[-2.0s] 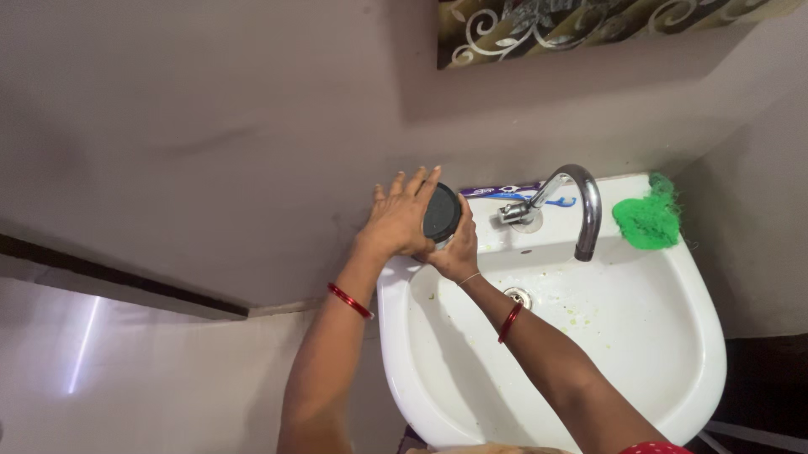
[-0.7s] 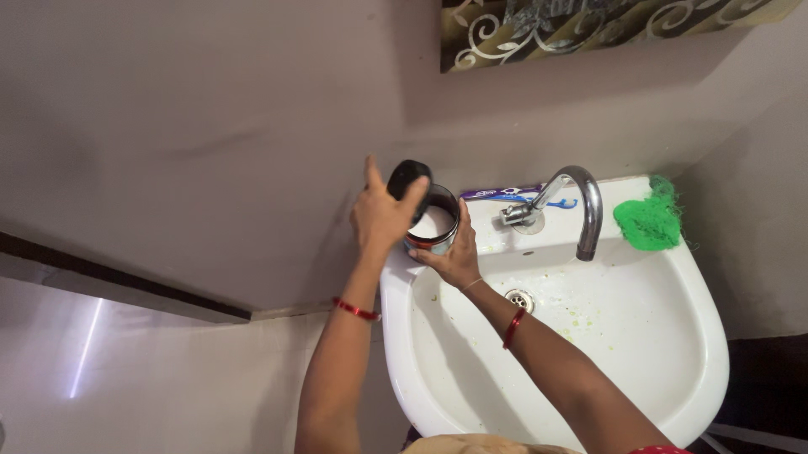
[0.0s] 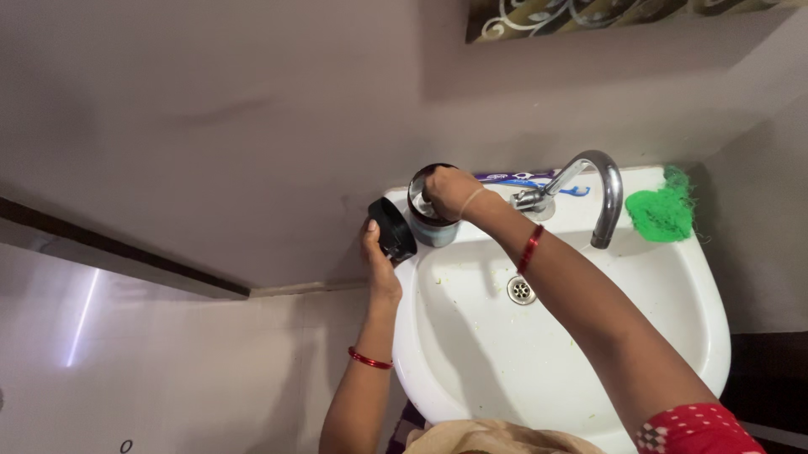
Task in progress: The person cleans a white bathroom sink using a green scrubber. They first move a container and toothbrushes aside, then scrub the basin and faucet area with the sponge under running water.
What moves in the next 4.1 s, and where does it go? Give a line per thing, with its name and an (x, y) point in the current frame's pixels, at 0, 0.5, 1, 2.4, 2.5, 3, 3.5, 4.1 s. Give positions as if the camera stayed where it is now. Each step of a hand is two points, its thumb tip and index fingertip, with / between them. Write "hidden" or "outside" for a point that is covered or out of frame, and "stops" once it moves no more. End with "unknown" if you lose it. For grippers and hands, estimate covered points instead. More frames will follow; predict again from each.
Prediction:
black round container lid: (393, 230) (394, 233) (396, 234) (390, 316) (394, 318) (436, 322) (452, 315) (453, 313)
left hand: (370, 226)/(377, 213) (365, 230)/(386, 219) (375, 231)/(383, 220) (377, 308)/(386, 302) (381, 310)/(391, 307) (431, 312)/(433, 310) (448, 306)/(448, 301) (451, 301)/(448, 299)
right hand: (441, 199)/(439, 199) (426, 200)/(426, 201) (435, 192)/(416, 193) (456, 287)/(456, 284) (466, 304)/(470, 304) (575, 327)/(572, 321) (648, 290)/(639, 284) (629, 268)/(627, 264)

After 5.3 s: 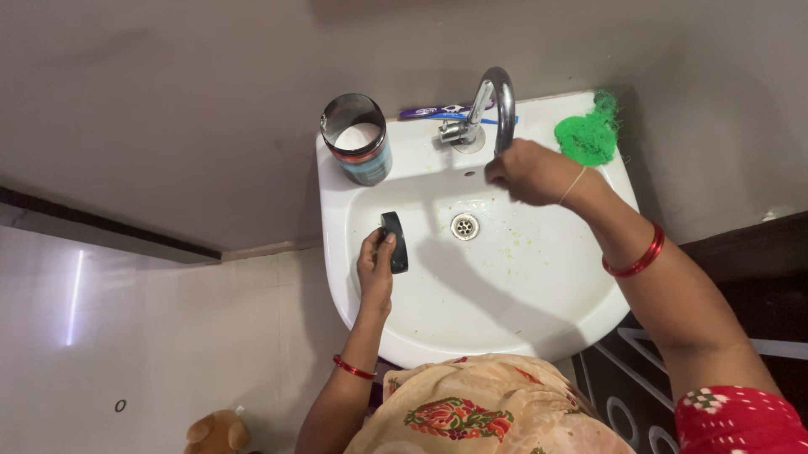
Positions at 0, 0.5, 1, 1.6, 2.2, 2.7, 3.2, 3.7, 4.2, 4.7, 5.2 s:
black round container lid: (395, 242) (379, 237) (363, 229) (348, 227) (330, 162) (374, 121) (363, 117) (369, 126) (370, 131) stops
black and blue powder container: (359, 141) (359, 141) (359, 141) (359, 141) (359, 141) (359, 141) (359, 141) (359, 141) (366, 158) (375, 158) (378, 157)
left hand: (391, 237)/(387, 229) (374, 235)/(368, 223) (363, 230)/(352, 216) (345, 233)/(332, 217) (348, 167)/(306, 149) (398, 146)/(368, 98) (407, 131)/(335, 88) (378, 161)/(301, 148) (392, 165)/(314, 158) (404, 155)/(312, 149) (411, 154)/(316, 138)
right hand: (499, 184)/(504, 186) (437, 96)/(438, 93) (381, 134)/(385, 136) (374, 142)/(376, 145) (428, 85)/(430, 82) (448, 98)/(451, 98) (444, 156)/(447, 150) (417, 149)/(422, 141) (423, 153)/(418, 131) (422, 170)/(412, 142) (423, 174)/(412, 140)

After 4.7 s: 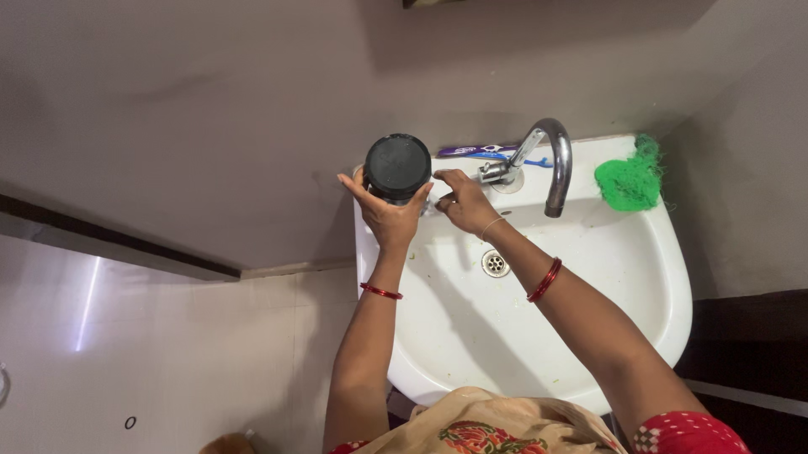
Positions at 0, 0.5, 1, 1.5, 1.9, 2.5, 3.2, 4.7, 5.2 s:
black round container lid: (398, 165) (398, 167) (398, 167) (367, 266) (370, 375) (262, 453) (197, 442) (257, 367) (260, 369)
black and blue powder container: (404, 193) (407, 194) (413, 199) (422, 266) (426, 357) (327, 410) (211, 449) (271, 371) (273, 369)
left hand: (428, 189)/(340, 178) (436, 189)/(346, 169) (426, 185)/(361, 133) (399, 278)/(314, 256) (406, 393)/(315, 363) outside/(197, 441) outside/(146, 438) (263, 374)/(232, 366) (236, 378)/(239, 382)
right hand: (443, 204)/(435, 175) (443, 207)/(434, 173) (449, 213)/(434, 181) (475, 245)/(432, 240) (450, 314)/(416, 318) (337, 359)/(317, 372) (255, 386)/(250, 411) (264, 346)/(273, 361) (251, 340)/(259, 353)

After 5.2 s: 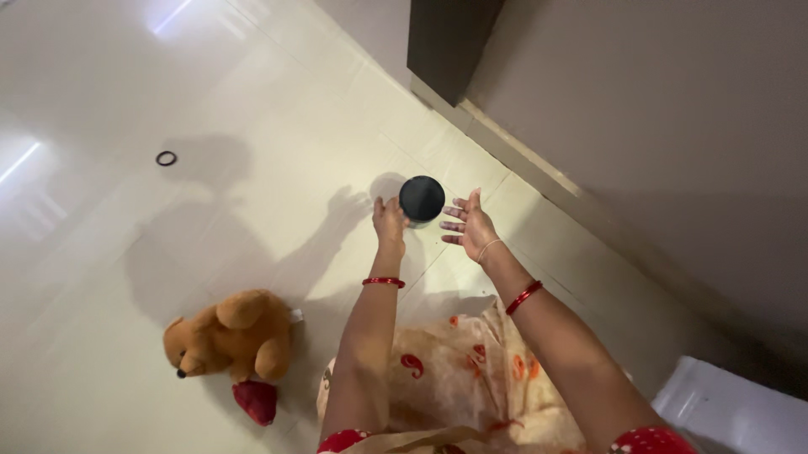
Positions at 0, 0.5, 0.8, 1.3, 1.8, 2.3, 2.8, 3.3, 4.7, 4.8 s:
left hand: (396, 197)/(382, 196) (388, 230)/(412, 238) (412, 290)/(427, 287) (523, 366)/(529, 347) outside outside outside outside outside outside
right hand: (477, 187)/(451, 199) (499, 205)/(461, 214) (555, 271)/(502, 271) outside/(641, 406) outside outside outside outside outside outside

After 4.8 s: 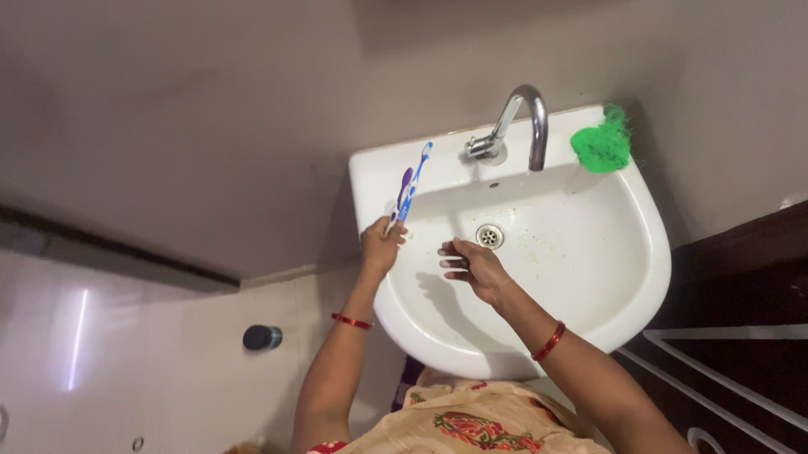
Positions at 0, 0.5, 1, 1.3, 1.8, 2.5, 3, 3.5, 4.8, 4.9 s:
purple and white toothbrush: (400, 199) (373, 299) (299, 366) (261, 395) (220, 426) (206, 411) (241, 375) (251, 365) (239, 372) (239, 372)
blue and white toothbrush: (414, 184) (386, 276) (321, 341) (277, 378) (231, 407) (232, 386) (247, 361) (255, 360) (246, 369) (246, 369)
left hand: (401, 223)/(403, 225) (379, 313)/(392, 316) (293, 376)/(308, 361) (262, 404)/(268, 401) (223, 437)/(222, 434) (209, 425)/(208, 422) (247, 391)/(242, 392) (257, 385)/(254, 384) (228, 394)/(226, 410) (223, 399)/(219, 419)
right hand: (457, 240)/(444, 249) (388, 302)/(385, 306) (330, 363)/(334, 366) (283, 399)/(286, 401) (236, 426)/(240, 429) (237, 397)/(242, 397) (252, 372)/(255, 371) (261, 369)/(264, 369) (260, 347)/(267, 358) (259, 351)/(267, 362)

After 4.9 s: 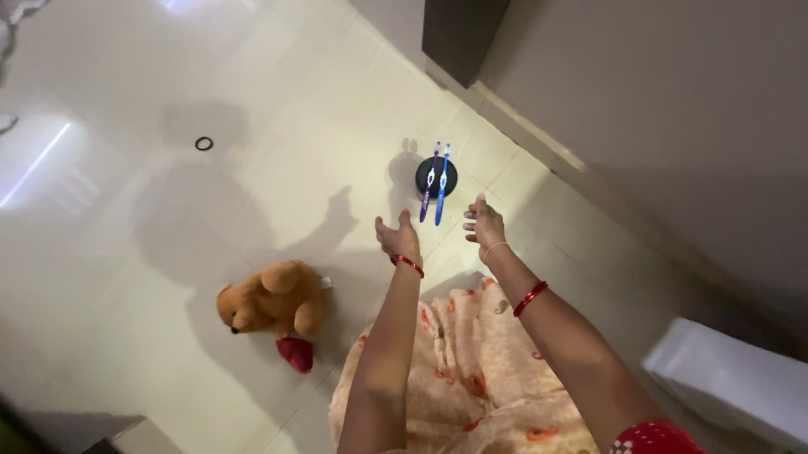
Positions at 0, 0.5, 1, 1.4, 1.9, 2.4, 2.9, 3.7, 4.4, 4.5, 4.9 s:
left hand: (406, 209)/(377, 217) (423, 278)/(403, 273) (479, 353)/(482, 341) (582, 422)/(577, 408) outside outside outside outside outside outside outside
right hand: (481, 195)/(467, 208) (520, 262)/(493, 272) (668, 397)/(611, 391) outside outside outside outside outside outside outside outside

